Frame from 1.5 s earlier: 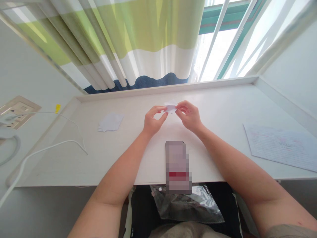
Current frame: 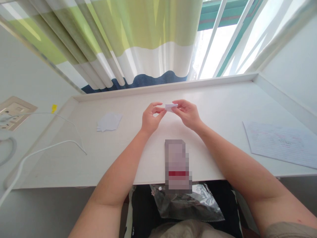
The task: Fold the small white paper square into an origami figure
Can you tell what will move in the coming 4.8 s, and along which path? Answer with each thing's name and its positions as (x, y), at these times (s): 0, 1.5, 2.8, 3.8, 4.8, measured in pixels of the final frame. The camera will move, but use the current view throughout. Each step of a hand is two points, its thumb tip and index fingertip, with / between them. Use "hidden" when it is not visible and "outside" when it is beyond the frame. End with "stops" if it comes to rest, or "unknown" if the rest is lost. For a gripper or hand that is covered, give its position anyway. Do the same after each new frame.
small white folded paper square: (170, 107) (172, 115) (170, 112) (172, 115) (173, 121)
left hand: (167, 111)/(162, 105) (175, 116)/(171, 120) (172, 109)/(168, 117) (174, 109)/(169, 118) (170, 117)/(170, 118)
right hand: (170, 108)/(172, 104) (168, 111)/(171, 115) (169, 107)/(174, 116) (171, 106)/(174, 113) (178, 124)/(172, 123)

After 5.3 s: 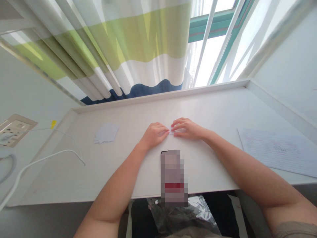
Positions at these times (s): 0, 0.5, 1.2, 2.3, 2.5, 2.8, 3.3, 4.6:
left hand: (169, 132)/(170, 134) (168, 132)/(168, 136) (165, 133)/(166, 136) (159, 131)/(163, 132) (164, 133)/(164, 135) (165, 133)/(164, 136) (165, 135)/(164, 138) (167, 135)/(170, 131)
right hand: (173, 135)/(171, 133) (173, 135)/(171, 134) (172, 130)/(172, 133) (172, 131)/(173, 133) (172, 132)/(173, 134) (171, 131)/(174, 133) (171, 132)/(175, 134) (169, 129)/(174, 129)

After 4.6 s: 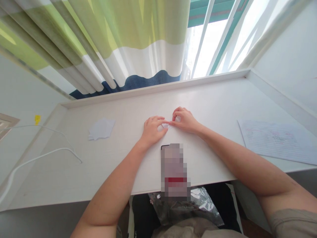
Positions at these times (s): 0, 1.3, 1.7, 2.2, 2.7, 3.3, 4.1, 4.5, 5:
left hand: (166, 129)/(169, 125) (165, 128)/(167, 129) (165, 128)/(167, 130) (162, 127)/(166, 128) (164, 129)/(164, 132) stops
right hand: (168, 123)/(173, 123) (172, 131)/(167, 134) (174, 127)/(166, 125) (172, 130)/(172, 132) (170, 128)/(173, 130) (171, 127)/(173, 129) (171, 125)/(170, 127) (169, 129)/(173, 130) (169, 127)/(173, 129)

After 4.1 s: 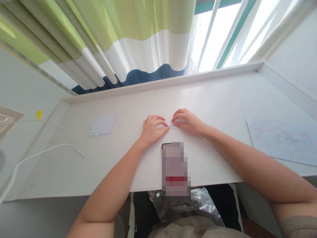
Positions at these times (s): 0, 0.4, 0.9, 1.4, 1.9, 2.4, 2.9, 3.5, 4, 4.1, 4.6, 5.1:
left hand: (168, 127)/(167, 128) (166, 126)/(165, 129) (165, 126)/(165, 129) (165, 127)/(166, 127) (165, 123)/(165, 127) (166, 125)/(165, 127) (166, 125)/(167, 121) (167, 125)/(170, 127) (168, 127)/(173, 126) (169, 129)/(174, 126) (169, 131)/(173, 130) (167, 128)/(170, 128)

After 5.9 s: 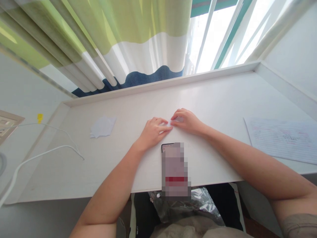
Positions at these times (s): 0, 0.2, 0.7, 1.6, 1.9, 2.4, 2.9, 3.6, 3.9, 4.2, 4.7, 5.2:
left hand: (169, 130)/(172, 130) (169, 130)/(172, 130) (169, 130)/(172, 130) (169, 133)/(172, 134) (169, 133)/(173, 134) (168, 131)/(173, 131) (169, 128)/(170, 125) (169, 131)/(170, 124) (169, 130)/(170, 123) (169, 131)/(165, 121) (164, 129)/(164, 123) (165, 129)/(169, 128)

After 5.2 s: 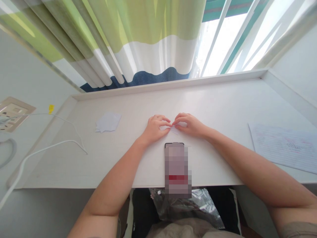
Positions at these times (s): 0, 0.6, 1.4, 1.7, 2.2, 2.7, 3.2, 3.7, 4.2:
left hand: (169, 128)/(173, 128) (170, 129)/(172, 132) (172, 130)/(175, 130) (174, 130)/(174, 134) (173, 130)/(178, 128) (177, 130)/(178, 129) (176, 132)/(178, 129) (174, 128)/(173, 125) (176, 130)/(174, 133)
right hand: (176, 126)/(172, 127) (182, 128)/(176, 131) (177, 124)/(177, 127) (183, 121)/(180, 123) (182, 125)/(180, 129) (180, 126)/(179, 130) (181, 128)/(179, 129) (180, 129)/(179, 127) (177, 128)/(178, 127)

